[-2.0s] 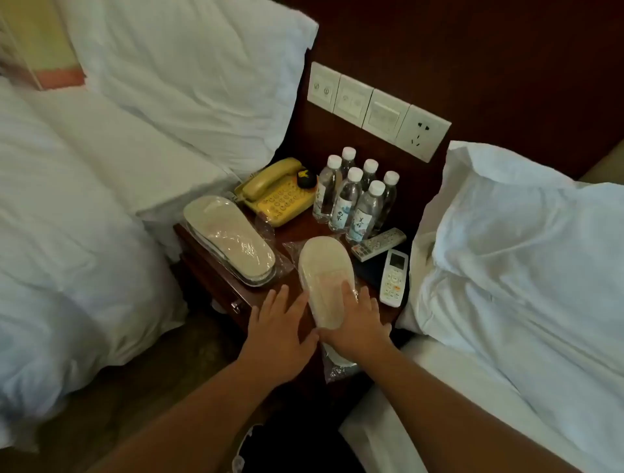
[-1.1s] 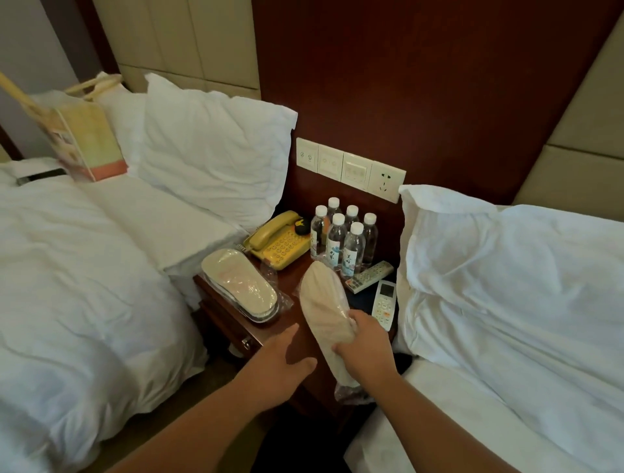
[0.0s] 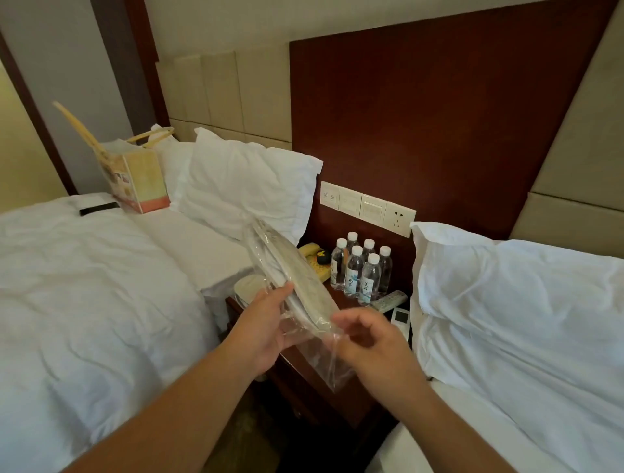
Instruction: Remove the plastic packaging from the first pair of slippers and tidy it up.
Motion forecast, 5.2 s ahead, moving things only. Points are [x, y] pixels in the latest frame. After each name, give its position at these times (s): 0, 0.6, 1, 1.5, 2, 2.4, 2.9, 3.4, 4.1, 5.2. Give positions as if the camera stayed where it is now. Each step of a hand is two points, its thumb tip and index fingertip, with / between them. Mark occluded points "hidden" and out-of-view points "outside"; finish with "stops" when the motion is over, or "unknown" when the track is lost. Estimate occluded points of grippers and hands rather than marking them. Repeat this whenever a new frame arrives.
white slipper with white trim: [285, 280] hidden hidden hidden [284, 259] [285, 251] [263, 273] [253, 260] [264, 278] [275, 288]
white slipper with white trim: [295, 273] [286, 268] [278, 253] [274, 251] [295, 251] hidden hidden hidden hidden hidden
clear plastic bag: [299, 297] [291, 287] [289, 284] [283, 280] [292, 270] [303, 262] [285, 284] [275, 272] [273, 288] [229, 271]
left hand: [294, 285]/[301, 283] [285, 275]/[301, 277] [273, 269]/[288, 262] [265, 271]/[278, 256] [262, 255]/[292, 258] [260, 266]/[267, 272] [237, 258]/[238, 257] [220, 249]/[225, 241] [225, 253]/[239, 261] [199, 250]/[202, 241]
right hand: [325, 340]/[328, 320] [296, 365]/[286, 358] [342, 321]/[365, 295] [351, 320]/[368, 281] [318, 303]/[318, 269] [338, 290]/[328, 278] [331, 310]/[360, 273] [322, 298]/[343, 272] [337, 322]/[320, 290] [336, 317]/[342, 298]

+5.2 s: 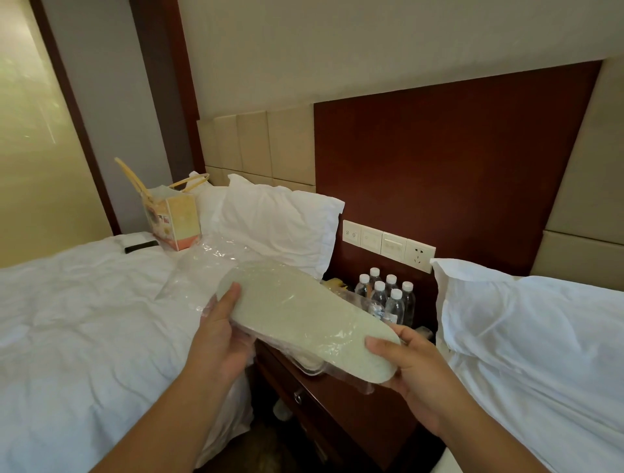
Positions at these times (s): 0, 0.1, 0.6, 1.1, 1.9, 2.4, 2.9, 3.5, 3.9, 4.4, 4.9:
white slipper with white trim: [307, 320] [307, 324] [326, 334] [335, 344] [352, 366] [406, 374] [418, 351] [434, 357] [417, 364] [390, 365] [404, 382]
white slipper with white trim: hidden hidden hidden hidden hidden hidden hidden hidden [390, 345] [367, 349] [368, 378]
clear plastic bag: [268, 304] [268, 304] [269, 307] [246, 303] [278, 305] [299, 312] [345, 324] [388, 373] [388, 413] stops
left hand: [245, 285]/[244, 278] [247, 286]/[247, 278] [224, 280]/[233, 283] [260, 299]/[266, 295] [302, 325]/[294, 317] [314, 328]/[294, 321] [345, 348]/[324, 336] [381, 420]/[361, 401] [379, 382]/[356, 377] [389, 381]/[386, 383] [362, 401]/[348, 383]
right hand: [364, 347]/[368, 330] [361, 357]/[361, 337] [377, 365]/[371, 340] [383, 376]/[376, 355] [380, 398]/[375, 382] [441, 408]/[427, 396] [443, 380]/[434, 375] [454, 381]/[448, 381] [434, 385]/[434, 382] [386, 397]/[406, 370] [413, 405]/[413, 400]

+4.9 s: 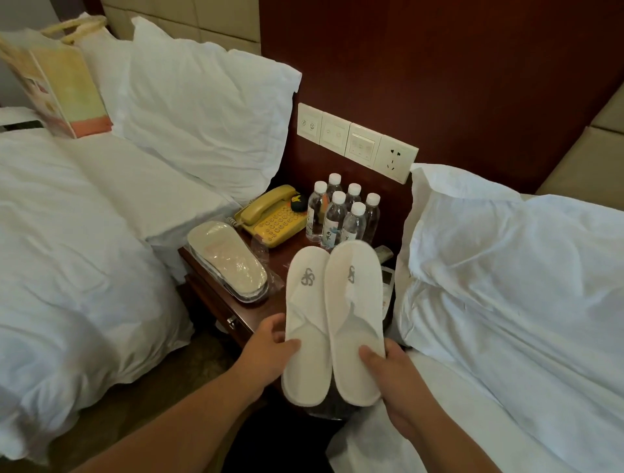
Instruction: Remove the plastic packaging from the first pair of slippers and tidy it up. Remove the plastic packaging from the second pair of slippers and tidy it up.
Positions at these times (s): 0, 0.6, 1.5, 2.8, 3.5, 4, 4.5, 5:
white slipper with white trim: [355, 322] [340, 334] [334, 325] stops
white slipper with dark trim: [228, 258] [228, 258] [228, 258] [159, 138] outside outside outside outside
clear plastic bag: [236, 263] [236, 263] [236, 263] [184, 170] outside outside outside outside
left hand: [301, 340]/[287, 317] [311, 344]/[307, 327] [230, 277]/[212, 285] [144, 191]/[149, 208] outside outside outside outside
right hand: [361, 346]/[362, 338] [347, 356]/[365, 333] [266, 305]/[274, 273] [211, 196]/[230, 164] [21, 219]/outside [219, 166]/[265, 142] [81, 131]/[119, 117] [126, 187]/[153, 157]

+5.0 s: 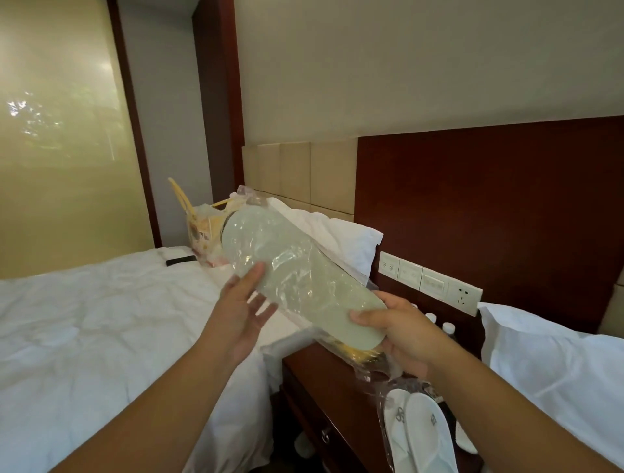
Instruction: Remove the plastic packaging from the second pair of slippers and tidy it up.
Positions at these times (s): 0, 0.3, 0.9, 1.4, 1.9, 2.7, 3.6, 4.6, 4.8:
white slipper with dark trim: [302, 276] [306, 293] [316, 305] [329, 315] [336, 323] [347, 334] [402, 332] [361, 315] [339, 312]
white slipper with dark trim: hidden hidden hidden hidden hidden hidden hidden [377, 307] [353, 302]
clear plastic bag: [297, 278] [288, 290] [274, 289] [272, 286] [256, 287] [244, 288] [312, 333] [354, 404] [354, 404]
left hand: [266, 266]/[265, 261] [265, 266]/[260, 260] [227, 257]/[240, 257] [273, 285]/[276, 277] [268, 296]/[275, 298] [274, 299]/[277, 301] [329, 345]/[324, 345] [359, 323]/[354, 317] [369, 319]/[360, 312]
right hand: [348, 317]/[346, 302] [343, 329]/[343, 304] [355, 338]/[359, 311] [355, 339]/[363, 325] [363, 345]/[362, 330] [373, 354]/[369, 339] [411, 346]/[416, 340] [375, 340]/[385, 327] [351, 352]/[364, 326]

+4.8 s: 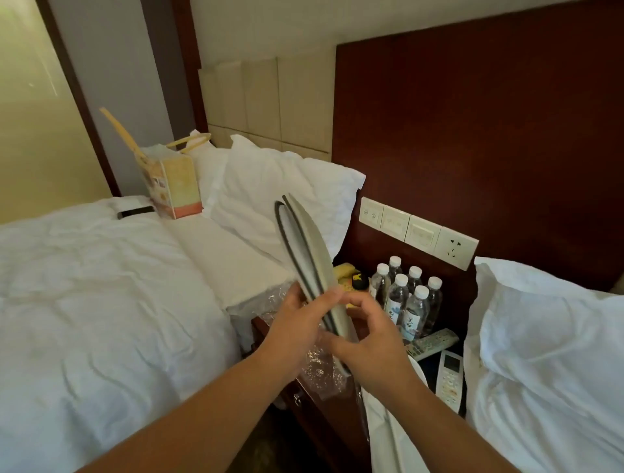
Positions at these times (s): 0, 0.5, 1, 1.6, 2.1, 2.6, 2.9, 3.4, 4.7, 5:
white slipper with dark trim: [304, 278] [267, 283] [257, 300] [267, 315] [276, 316] [265, 321] [268, 322] [235, 322] [170, 311] [153, 317]
white slipper with dark trim: [320, 268] [342, 272] [332, 298] [328, 269] [329, 249] [312, 244] [319, 246] [289, 246] [276, 311] [285, 311]
left hand: [342, 290]/[332, 278] [279, 317]/[263, 273] [253, 283]/[242, 262] [272, 291]/[254, 283] [248, 314]/[224, 334] [218, 320]/[196, 332] [243, 332]/[253, 311] [269, 330]/[283, 301] [237, 293]/[209, 331] [226, 297]/[188, 314]
right hand: [316, 334]/[334, 298] [352, 322]/[370, 260] [305, 350]/[328, 295] [288, 303]/[312, 300] [311, 296]/[327, 302] [326, 289]/[310, 295] [323, 287]/[311, 297] [288, 291]/[290, 303] [294, 279]/[306, 255] [330, 269]/[329, 260]

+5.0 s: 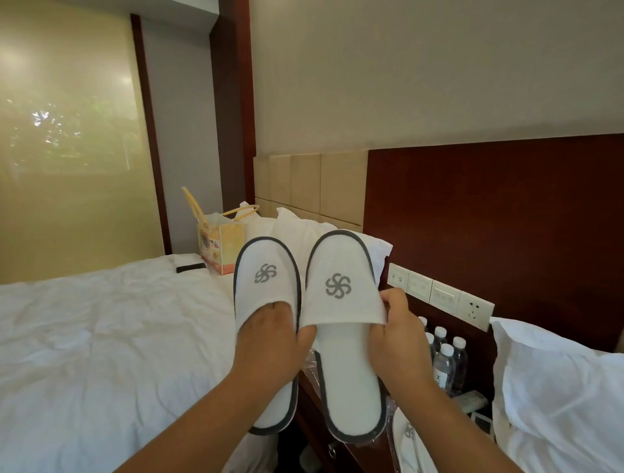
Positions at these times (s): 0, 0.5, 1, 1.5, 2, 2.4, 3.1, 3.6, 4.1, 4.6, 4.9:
white slipper with dark trim: [267, 332] [267, 339] [262, 312] [258, 315] [321, 286] [339, 316] [314, 321] [308, 314] [306, 315] [295, 329] [287, 348]
white slipper with dark trim: [345, 336] [329, 337] [334, 330] [320, 320] [291, 332] [273, 329] [240, 325] [237, 315] [236, 317] [255, 354] [252, 362]
left hand: [309, 323]/[288, 331] [315, 322]/[295, 325] [307, 322]/[289, 337] [299, 300]/[277, 286] [280, 324]/[281, 309] unknown
right hand: [376, 310]/[375, 303] [338, 313]/[342, 299] [339, 339]/[325, 318] [339, 313]/[317, 309] [307, 312]/[299, 315] [353, 300]/[344, 298] [331, 296]/[315, 294] [326, 294]/[310, 288] [324, 294]/[308, 289] [311, 301]/[318, 301] [299, 315]/[298, 320]

